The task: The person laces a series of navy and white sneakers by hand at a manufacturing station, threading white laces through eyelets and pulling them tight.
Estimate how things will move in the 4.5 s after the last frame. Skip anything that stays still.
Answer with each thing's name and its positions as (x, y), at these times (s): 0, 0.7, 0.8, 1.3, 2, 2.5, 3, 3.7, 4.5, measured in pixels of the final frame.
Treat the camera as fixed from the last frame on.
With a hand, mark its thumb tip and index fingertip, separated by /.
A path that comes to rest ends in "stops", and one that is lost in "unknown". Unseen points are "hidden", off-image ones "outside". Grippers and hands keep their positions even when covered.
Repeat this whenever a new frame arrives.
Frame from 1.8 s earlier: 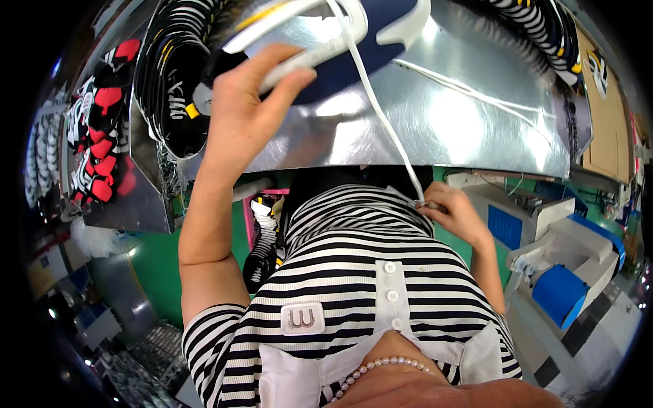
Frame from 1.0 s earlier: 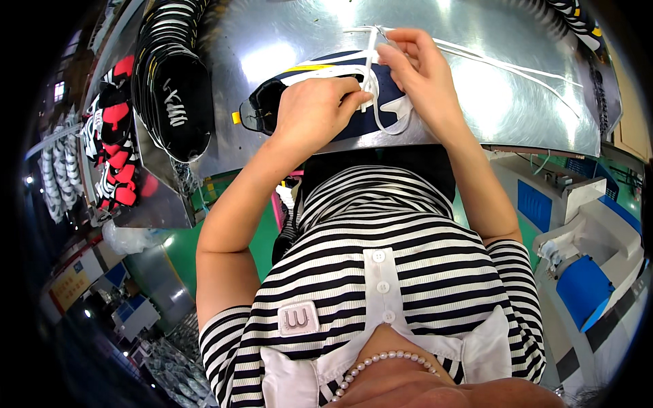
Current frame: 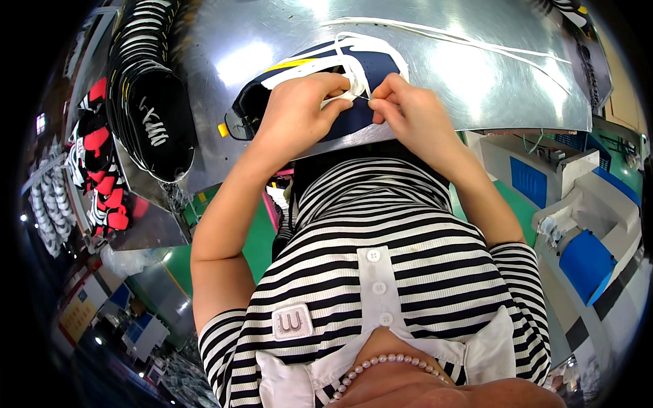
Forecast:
navy and white sneaker upper: (326, 82) (337, 93) (333, 85) (314, 83) (325, 90) (328, 101) (333, 110) (368, 79) (365, 86)
white shoelace: (355, 66) (389, 166) (386, 157) (361, 122) (367, 121) (371, 129) (369, 123) (240, 76) (410, 91)
small lacing hook tool: (375, 101) (469, 84) (452, 80) (431, 62) (428, 72) (431, 74) (429, 79) (472, 67) (434, 69)
left hand: (349, 102)/(343, 91) (351, 145)/(365, 135) (341, 131)/(359, 119) (356, 97)/(358, 100) (351, 97)/(348, 96) (352, 103)/(348, 110) (351, 111)/(352, 113) (149, 98)/(147, 97) (392, 63)/(384, 54)
right hand: (374, 106)/(381, 102) (467, 44)/(457, 52) (436, 54)/(433, 59) (387, 73)/(418, 61) (389, 72)/(415, 72) (396, 75)/(414, 74) (393, 81)/(411, 78) (445, 61)/(458, 67) (401, 73)/(398, 67)

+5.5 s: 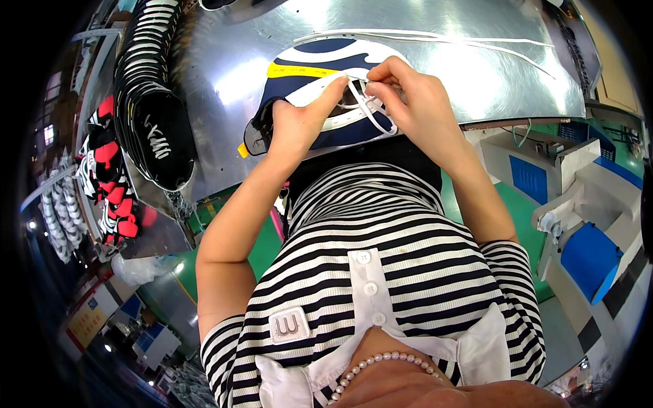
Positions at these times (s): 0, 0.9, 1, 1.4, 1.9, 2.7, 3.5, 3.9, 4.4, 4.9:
navy and white sneaker upper: (332, 94) (323, 102) (319, 100) (315, 99) (312, 107) (324, 101) (320, 100) (322, 101) (319, 101) (324, 107)
white shoelace: (369, 107) (367, 114) (365, 106) (359, 108) (347, 97) (353, 93) (353, 88) (356, 98) (356, 98) (360, 105)
small lacing hook tool: (386, 88) hidden hidden hidden hidden (364, 119) (364, 142) (369, 120) (369, 123) (387, 131)
left hand: (345, 83)/(338, 79) (335, 91)/(337, 106) (330, 95)/(332, 103) (341, 91)/(333, 99) (322, 135)/(315, 127) (340, 120)/(327, 107) (342, 117)/(331, 101) (340, 120)/(331, 104) (344, 123)/(336, 109) (347, 137)/(332, 117)
right hand: (371, 88)/(376, 79) (369, 80)/(370, 64) (377, 52)/(375, 47) (343, 66)/(346, 56) (354, 51)/(354, 40) (360, 121)/(365, 110) (367, 142)/(348, 110) (369, 123)/(369, 109) (365, 123)/(370, 110) (370, 127)/(377, 109)

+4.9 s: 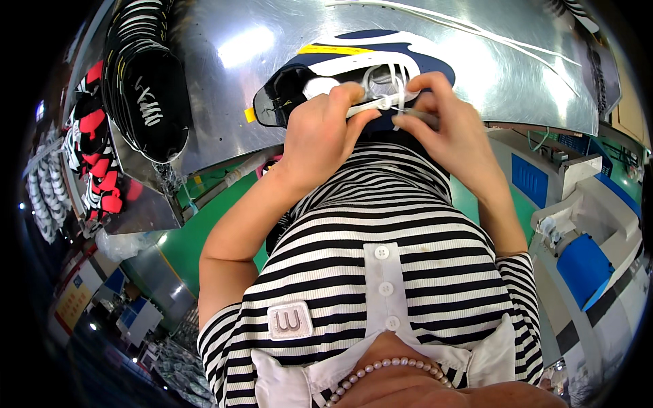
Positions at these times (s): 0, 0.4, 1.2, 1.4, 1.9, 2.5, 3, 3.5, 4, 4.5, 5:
navy and white sneaker upper: (353, 80) (350, 85) (343, 98) (346, 99) (347, 98) (345, 93) (347, 93) (356, 89) (355, 69) (344, 59) (346, 60)
white shoelace: (394, 84) (380, 125) (384, 114) (390, 112) (390, 115) (389, 108) (392, 140) (396, 96) (393, 67) (386, 89) (383, 84)
small lacing hook tool: (420, 116) (388, 100) (390, 72) (410, 71) (398, 89) (402, 88) (371, 98) (430, 64) (445, 92) (415, 156) (407, 132)
left hand: (374, 116)/(362, 92) (373, 131)/(370, 123) (358, 84)/(333, 56) (361, 86)/(345, 60) (360, 90)/(346, 60) (361, 86)/(345, 58) (358, 93)/(355, 58) (343, 79)/(350, 54) (380, 95)/(369, 77) (365, 79)/(358, 57) (367, 77)/(360, 56)
right hand: (403, 109)/(412, 91) (381, 105)/(374, 91) (365, 73)/(363, 59) (383, 73)/(388, 51) (386, 90)/(390, 74) (388, 88)/(395, 70) (375, 84)/(379, 62) (414, 66)/(421, 56) (414, 91)/(419, 92) (388, 165)/(389, 155) (377, 152)/(378, 138)

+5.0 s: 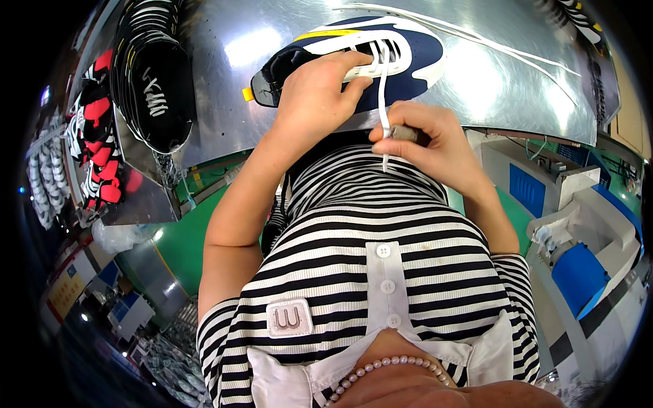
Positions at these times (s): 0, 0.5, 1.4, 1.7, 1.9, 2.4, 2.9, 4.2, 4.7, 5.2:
navy and white sneaker upper: (349, 63) (347, 62) (345, 64) (350, 65) (350, 64) (349, 63) (351, 62) (346, 63) (347, 84) (360, 84)
white shoelace: (384, 87) (386, 59) (390, 53) (395, 55) (385, 60) (386, 55) (398, 56) (395, 66) (390, 118) (412, 81)
small lacing hook tool: (405, 134) (421, 58) (433, 57) (442, 50) (420, 64) (416, 64) (416, 97) (441, 104) (387, 75) (391, 62)
left hand: (369, 81)/(363, 60) (371, 83)/(364, 65) (374, 84)/(368, 66) (376, 83)/(370, 68) (386, 86)/(373, 70) (385, 84)/(368, 69) (388, 83)/(370, 70) (375, 94)/(366, 83) (373, 106)/(371, 99) (382, 117)/(376, 109)
right hand: (376, 152)/(377, 139) (393, 60)/(394, 50) (417, 49)/(420, 37) (419, 47)/(422, 35) (392, 57)/(396, 48) (391, 59)/(399, 48) (405, 96)/(408, 87) (422, 103)/(432, 92) (380, 82)/(381, 71) unknown

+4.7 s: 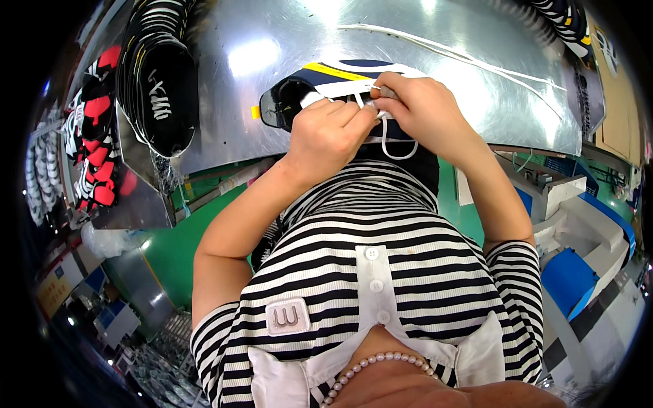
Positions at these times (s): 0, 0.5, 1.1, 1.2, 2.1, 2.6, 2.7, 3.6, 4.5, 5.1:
white shoelace: (388, 133) (412, 100) (372, 99) (371, 99) (379, 108) (380, 109) (380, 109) (381, 101) (369, 103) (365, 99)
small lacing hook tool: (386, 93) (391, 81) (397, 66) (396, 63) (402, 73) (402, 91) (401, 90) (412, 81) (384, 94) (378, 146)
left hand: (372, 122)/(371, 114) (380, 132)/(375, 124) (357, 85)/(347, 67) (355, 83)/(348, 67) (371, 93)/(354, 74) (371, 96)/(356, 73) (369, 95)/(356, 73) (362, 92)/(355, 67) (363, 92)/(360, 70) (358, 76)/(354, 61)

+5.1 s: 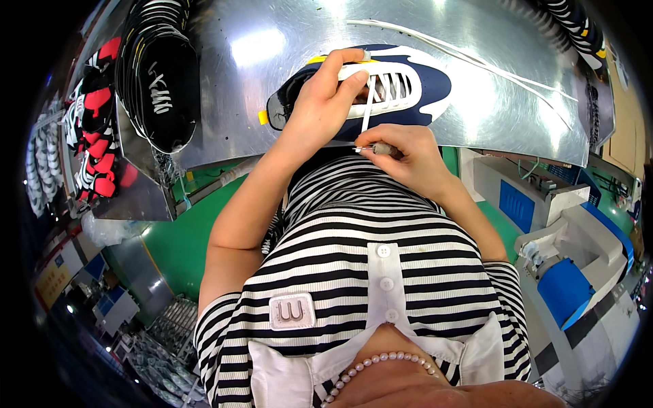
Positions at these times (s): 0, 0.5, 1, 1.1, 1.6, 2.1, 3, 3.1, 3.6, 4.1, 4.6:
navy and white sneaker upper: (359, 92) (364, 94) (361, 89) (362, 90) (361, 91) (360, 90) (361, 91) (363, 95) (360, 100) (358, 102) (380, 104)
white shoelace: (373, 100) (390, 97) (384, 83) (384, 84) (387, 84) (392, 85) (391, 90) (396, 94) (392, 95) (398, 94) (415, 86)
small lacing hook tool: (384, 149) (405, 127) (412, 91) (412, 92) (416, 98) (406, 120) (397, 118) (414, 124) (408, 55) (418, 54) (435, 49)
left hand: (367, 76)/(363, 60) (365, 122)/(364, 100) (376, 114)/(366, 91) (377, 116)/(363, 93) (377, 113)/(367, 95) (377, 114)/(371, 95) (378, 128)/(384, 107) (377, 128)/(381, 106) (364, 132)/(353, 114) (308, 150)/(279, 128) (320, 131)/(347, 119)
right hand: (365, 155)/(361, 145) (381, 128)/(385, 125) (386, 90)/(389, 88) (386, 92)/(390, 90) (389, 95)/(392, 87) (399, 122)/(404, 119) (390, 119)/(398, 120) (414, 122)/(419, 121) (405, 57)/(407, 56) (420, 61)/(416, 59) (439, 49)/(433, 46)

